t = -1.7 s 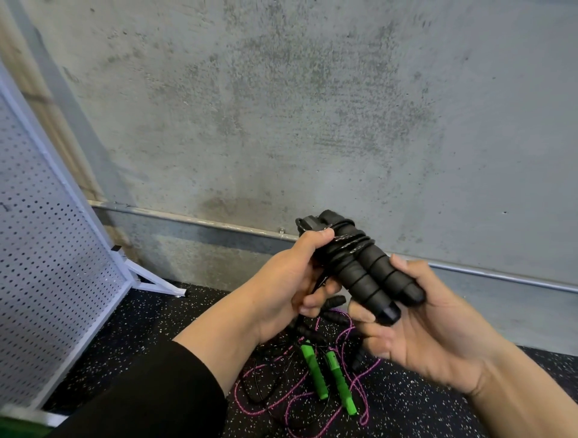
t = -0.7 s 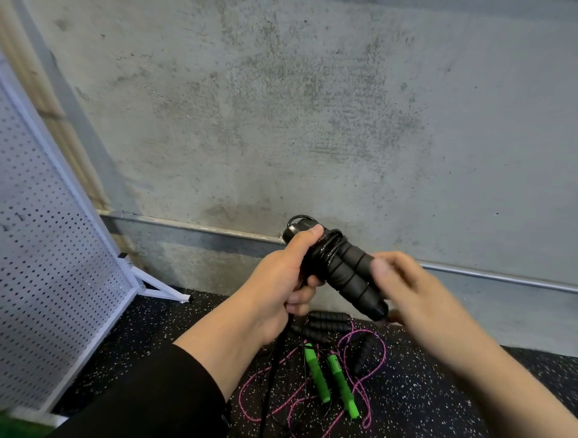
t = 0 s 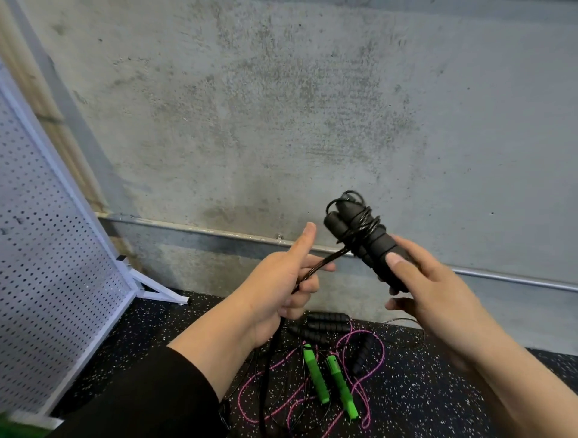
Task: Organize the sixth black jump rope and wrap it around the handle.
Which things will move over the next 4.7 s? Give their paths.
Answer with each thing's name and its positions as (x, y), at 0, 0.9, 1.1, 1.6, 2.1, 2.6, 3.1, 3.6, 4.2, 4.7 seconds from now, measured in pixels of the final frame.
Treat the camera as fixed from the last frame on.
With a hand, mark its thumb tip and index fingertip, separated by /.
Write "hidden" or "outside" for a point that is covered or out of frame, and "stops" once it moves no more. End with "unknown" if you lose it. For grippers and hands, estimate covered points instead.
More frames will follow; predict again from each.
black jump rope with foam handles: (368, 240) (346, 266) (348, 266) (343, 252) (335, 263) (338, 261) (351, 285) (357, 260) (332, 273) (343, 278)
left hand: (314, 223)/(338, 268) (322, 237)/(314, 267) (320, 232)/(316, 266) (314, 228)/(335, 274) (321, 239)/(329, 278) (327, 244)/(315, 272) (344, 267)/(325, 289) (324, 242)/(333, 288) (330, 244)/(332, 282) (334, 249)/(328, 283)
right hand: (386, 255)/(375, 238) (385, 251)/(341, 274) (375, 256)/(332, 274) (368, 255)/(357, 253) (335, 296)/(343, 256) (370, 254)/(346, 263) (357, 259)/(334, 297) (355, 269)/(360, 243) (324, 299)/(327, 241) (362, 267)/(333, 286)

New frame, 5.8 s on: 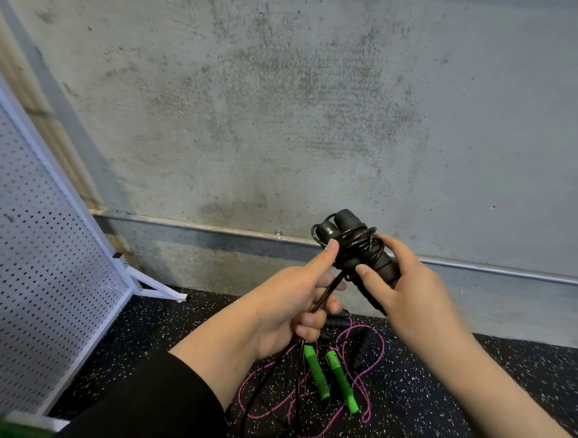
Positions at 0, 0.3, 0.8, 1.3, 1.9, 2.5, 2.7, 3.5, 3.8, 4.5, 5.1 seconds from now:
black jump rope with foam handles: (359, 253) (332, 267) (332, 255) (331, 261) (350, 276) (336, 262) (334, 261) (354, 283) (365, 289) (362, 280) (362, 289)
left hand: (338, 240)/(351, 289) (328, 242)/(332, 288) (325, 234)/(333, 269) (327, 239)/(327, 272) (343, 251)/(339, 288) (329, 241)/(335, 282) (334, 246)/(332, 279) (327, 301)/(335, 302) (335, 299)/(345, 298) (323, 252)/(341, 239) (334, 257)/(344, 240)
right hand: (357, 269)/(366, 238) (329, 285)/(337, 231) (341, 274)/(340, 257) (327, 292)/(331, 248) (363, 254)/(332, 284) (331, 284)/(342, 247) (354, 267)/(349, 249) (330, 304)/(354, 252) (359, 267)/(369, 248) (355, 253)/(364, 230) (356, 259)/(361, 236)

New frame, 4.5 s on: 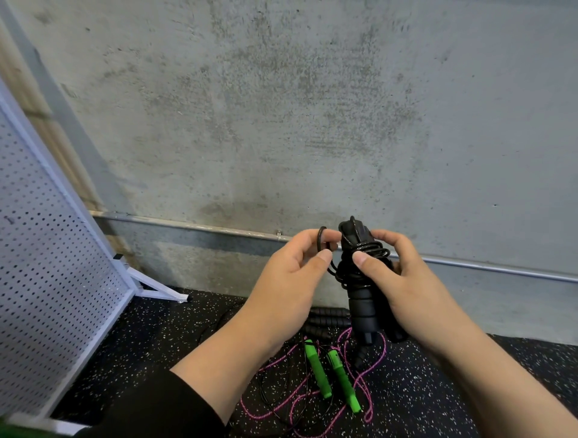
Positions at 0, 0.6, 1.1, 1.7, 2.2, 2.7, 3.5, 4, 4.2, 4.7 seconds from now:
black jump rope with foam handles: (364, 280) (363, 289) (350, 304) (350, 307) (352, 309) (344, 311) (343, 299) (343, 312) stops
left hand: (324, 252)/(342, 239) (335, 257)/(345, 240) (340, 259)/(342, 244) (344, 266)/(344, 252) (350, 266)/(352, 249) (348, 269)/(349, 251) (340, 255)/(344, 229) (336, 264)/(344, 242) (339, 263)/(345, 239) (335, 261)/(343, 251)
right hand: (356, 253)/(365, 230) (357, 259)/(362, 236) (344, 270)/(345, 239) (348, 260)/(345, 268) (358, 256)/(353, 269) (351, 257)/(347, 263) (353, 248)/(346, 255) (341, 268)/(338, 255) (344, 262)/(341, 253) (347, 260)/(339, 253)

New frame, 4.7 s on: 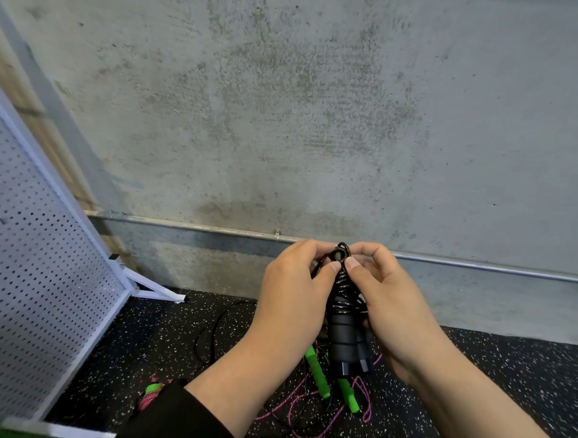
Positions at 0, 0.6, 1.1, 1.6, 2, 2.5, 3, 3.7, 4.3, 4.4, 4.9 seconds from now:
black jump rope with foam handles: (345, 311) (334, 306) (336, 310) (344, 300) (346, 304) (345, 306) (349, 311) (357, 318) (366, 313) (363, 312) (357, 316)
left hand: (335, 262)/(344, 252) (323, 256)/(329, 239) (323, 258)/(329, 245) (331, 251)/(343, 237) (337, 256)/(351, 237) (338, 254)/(349, 237) (332, 257)/(341, 244) (337, 261)/(344, 258) (345, 263)/(344, 241) (341, 260)/(347, 248) (337, 256)/(342, 254)
right hand: (348, 261)/(340, 254) (341, 264)/(328, 247) (337, 264)/(321, 247) (356, 251)/(338, 233) (355, 256)/(344, 240) (357, 258)/(327, 256) (352, 252)/(322, 256) (337, 263)/(327, 262) (357, 261)/(355, 246) (357, 257)/(349, 249) (348, 266)/(337, 254)

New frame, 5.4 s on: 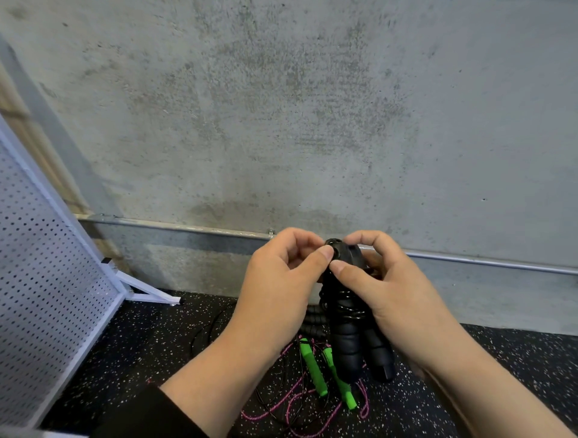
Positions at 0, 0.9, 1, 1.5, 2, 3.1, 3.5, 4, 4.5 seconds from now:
black jump rope with foam handles: (350, 312) (354, 307) (347, 309) (340, 320) (341, 319) (287, 284) (230, 307) (182, 337) (162, 338)
left hand: (329, 250)/(327, 248) (366, 281)/(349, 222) (370, 282)/(355, 220) (349, 285)/(353, 250) (355, 289)/(349, 256) (276, 248)/(288, 253) (213, 278)/(220, 285) (166, 318)/(173, 319) (165, 328)/(164, 326)
right hand: (332, 263)/(340, 244) (356, 240)/(348, 243) (359, 240)/(347, 241) (340, 256)/(338, 266) (353, 263)/(353, 279) (294, 276)/(302, 255) (228, 304)/(227, 306) (174, 340)/(185, 330) (167, 324)/(161, 331)

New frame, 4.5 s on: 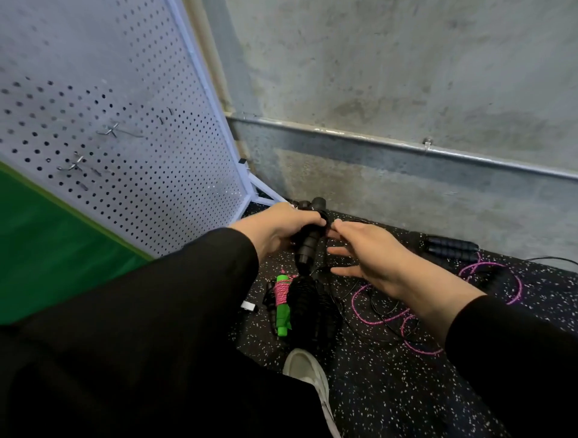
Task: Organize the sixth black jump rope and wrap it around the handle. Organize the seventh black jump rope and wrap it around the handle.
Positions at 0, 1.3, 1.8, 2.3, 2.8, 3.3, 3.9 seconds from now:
black jump rope with foam handles: (310, 235) (255, 304) (254, 305) (254, 303) (253, 294) stops
left hand: (324, 225)/(318, 223) (253, 300)/(242, 287) (245, 302)/(245, 292) (240, 293)/(240, 286) (321, 211)/(321, 211) (425, 251)/(417, 250) (410, 281)/(404, 281)
right hand: (334, 220)/(325, 226) (255, 278)/(249, 288) (255, 279)/(250, 291) (255, 276)/(249, 287) (343, 231)/(340, 242) (471, 265)/(467, 269) (426, 295)/(423, 290)

